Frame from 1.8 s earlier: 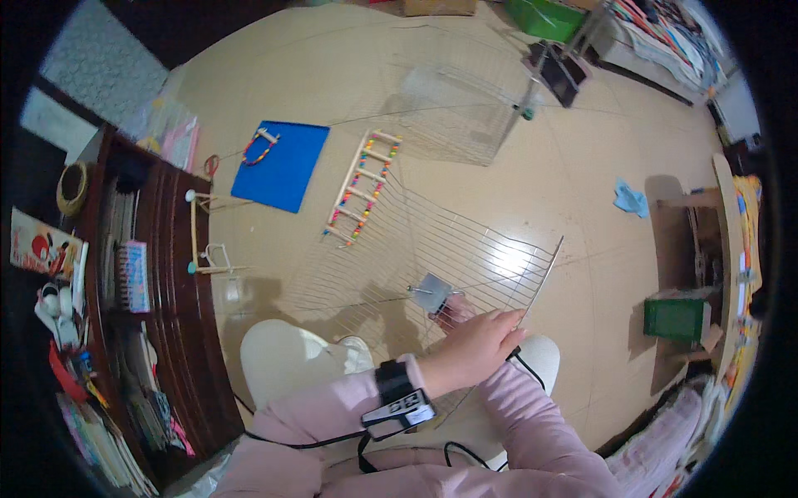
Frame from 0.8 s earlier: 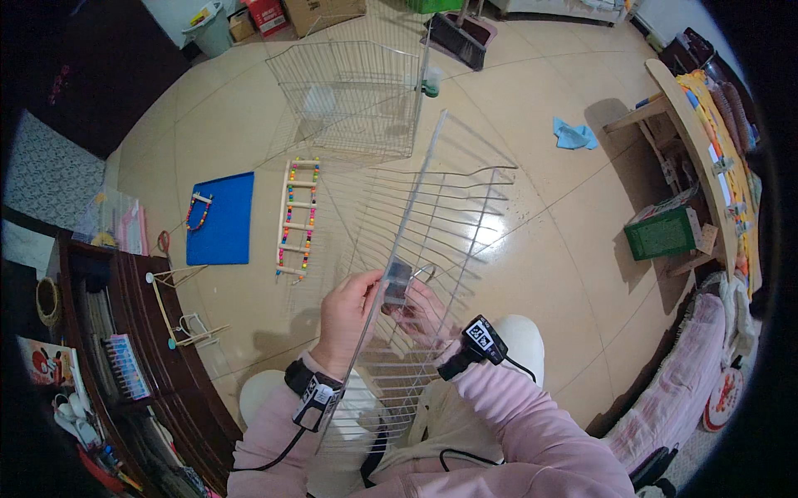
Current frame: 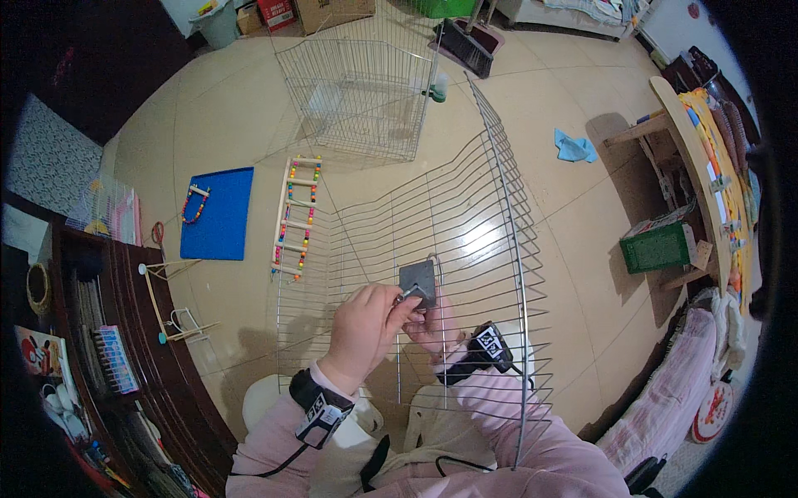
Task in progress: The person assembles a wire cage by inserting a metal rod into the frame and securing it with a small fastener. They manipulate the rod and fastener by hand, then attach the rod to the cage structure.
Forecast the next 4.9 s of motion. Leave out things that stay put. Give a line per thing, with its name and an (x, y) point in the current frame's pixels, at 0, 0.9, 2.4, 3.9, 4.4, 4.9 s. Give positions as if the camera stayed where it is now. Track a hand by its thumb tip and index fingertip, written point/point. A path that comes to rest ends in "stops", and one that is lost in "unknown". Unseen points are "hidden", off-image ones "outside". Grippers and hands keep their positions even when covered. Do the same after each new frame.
wire cage roof panel: (424, 280) (410, 282) (371, 288) (391, 282) (390, 280) (375, 281)
left hand: (414, 304)/(397, 294) (396, 299)/(384, 308) (388, 305)/(386, 312) (392, 315)/(385, 312) (395, 314)/(386, 309) (382, 307)/(377, 299)
right hand: (428, 274)/(417, 296) (417, 281)/(407, 294) (447, 252)/(424, 287) (420, 257)/(411, 281) stops

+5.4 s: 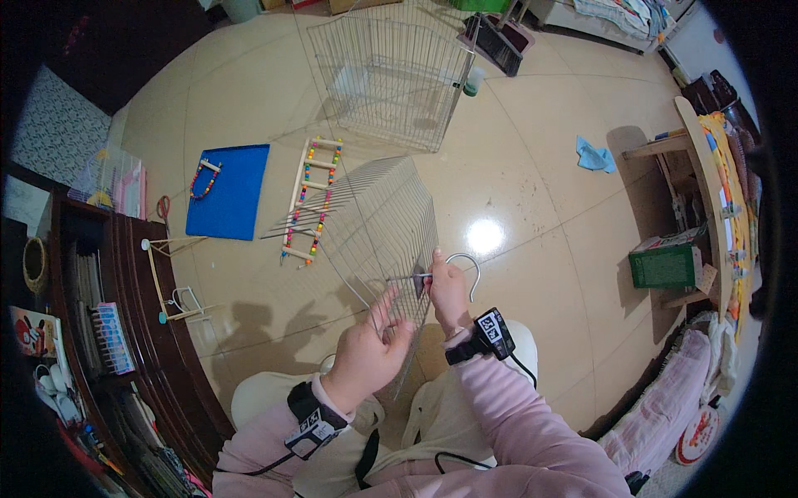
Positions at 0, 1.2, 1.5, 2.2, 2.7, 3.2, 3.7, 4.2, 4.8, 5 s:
wire cage roof panel: (384, 255) (385, 241) (383, 223) (336, 145) (349, 42) outside (409, 6) outside outside outside
metal hook rod with square plate: (441, 274) (449, 232) (456, 203) (424, 46) outside outside outside outside outside outside
left hand: (399, 325)/(391, 294) (337, 243)/(341, 238) (310, 197)/(329, 192) (251, 87)/(283, 81) (251, 20)/(282, 15) outside outside (350, 54)/(345, 47) (387, 90)/(380, 86) (372, 89)/(363, 79)
right hand: (439, 250)/(426, 280) (445, 230)/(434, 228) (454, 196)/(444, 197) (402, 10)/(407, 51) outside outside outside outside outside outside

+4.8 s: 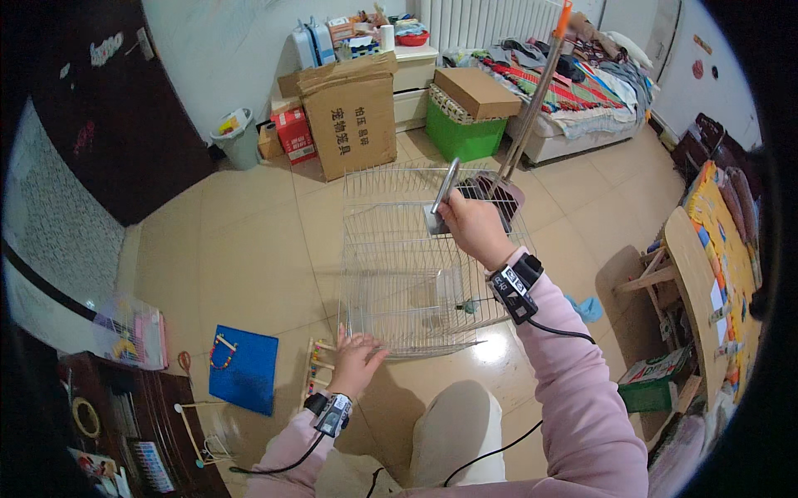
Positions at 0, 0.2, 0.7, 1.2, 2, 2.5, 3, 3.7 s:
wire cage roof panel: (433, 255) (425, 260) (412, 263) (405, 267) (400, 269) (403, 274) (404, 279) (408, 282)
metal hook rod with square plate: (441, 197) (431, 197) (428, 208) (429, 206) (423, 193) (428, 214) (420, 229) (422, 240)
left hand: (384, 353)/(378, 346) (371, 352)/(363, 340) (368, 353)/(361, 340) (363, 350)/(362, 338) (363, 349)/(356, 336) (351, 353)/(352, 342) (347, 353)/(347, 349) (351, 354)/(348, 352)
right hand: (438, 207)/(450, 205) (428, 209)/(440, 206) (422, 219)/(434, 217) (422, 217)/(433, 216) (414, 200)/(427, 202) (419, 223)/(434, 224) (414, 239)/(429, 240) (417, 250)/(426, 245)

